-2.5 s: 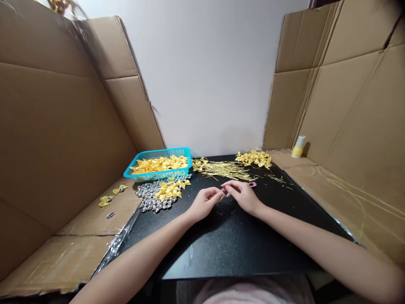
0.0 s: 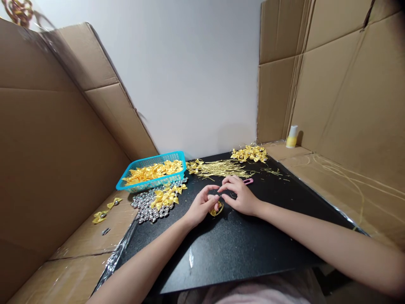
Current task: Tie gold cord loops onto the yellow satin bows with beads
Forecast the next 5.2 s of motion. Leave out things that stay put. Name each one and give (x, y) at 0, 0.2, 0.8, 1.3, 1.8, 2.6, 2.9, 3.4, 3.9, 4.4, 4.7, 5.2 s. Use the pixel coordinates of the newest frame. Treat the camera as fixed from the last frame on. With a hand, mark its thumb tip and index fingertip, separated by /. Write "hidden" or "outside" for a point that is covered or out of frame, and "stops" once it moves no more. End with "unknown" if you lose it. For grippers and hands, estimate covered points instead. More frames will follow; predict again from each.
yellow satin bow with silver bead: (216, 209) (217, 209) (223, 203) (225, 203) (225, 204) (226, 207) (226, 207) (227, 208) (219, 204) stops
thin gold cord piece: (222, 206) (222, 206) hidden hidden hidden hidden hidden hidden hidden hidden (220, 194) (217, 187)
left hand: (221, 196)/(220, 189) (221, 196)/(220, 190) (225, 203)/(223, 202) (223, 203)/(223, 198) (223, 204)/(224, 200) (221, 197)/(225, 200) (223, 200)/(226, 201) (226, 204)/(224, 203) (218, 195)/(222, 199) (224, 200)/(224, 196) (224, 202)/(224, 200) (221, 197)/(221, 198)
right hand: (223, 195)/(219, 195) (221, 197)/(220, 199) (224, 195)/(224, 198) (224, 194)/(225, 197) (224, 193)/(225, 196) (223, 194)/(224, 197) (223, 194)/(224, 198) (222, 195)/(223, 198) (224, 195)/(224, 198) (225, 200)/(225, 201) (223, 198)/(224, 203) (220, 197)/(221, 196)

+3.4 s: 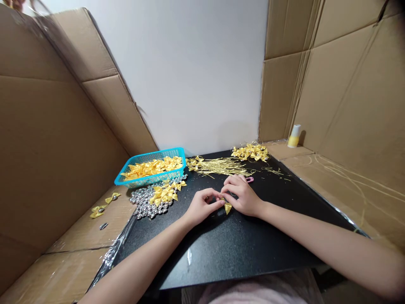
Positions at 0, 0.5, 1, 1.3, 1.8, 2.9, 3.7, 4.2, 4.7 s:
yellow satin bow with silver bead: (227, 206) (218, 202) (222, 203) (220, 200) (220, 201) (220, 199) (219, 198) (219, 200) (219, 202)
thin gold cord piece: hidden hidden hidden (220, 192) (217, 185) (219, 184) (217, 184) (218, 187) (217, 188)
left hand: (225, 202)/(224, 201) (218, 193)/(221, 197) (224, 198)/(224, 194) (224, 201)/(223, 198) (221, 195)/(220, 196) (218, 192)/(218, 197) stops

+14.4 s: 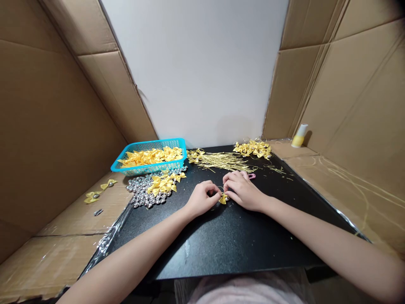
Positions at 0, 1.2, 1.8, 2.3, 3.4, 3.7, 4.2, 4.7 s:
left hand: (219, 194)/(222, 197) (219, 194)/(221, 200) (220, 194)/(221, 197) (224, 193)/(223, 195) (221, 197)/(220, 201) (223, 198)/(221, 203) (222, 199)/(222, 204) (225, 200)/(223, 204)
right hand: (225, 192)/(226, 193) (226, 191)/(227, 193) (225, 192)/(226, 194) (224, 192)/(226, 193) (225, 190)/(226, 192) (225, 189)/(226, 191) (230, 186)/(225, 185) (226, 198)/(225, 200)

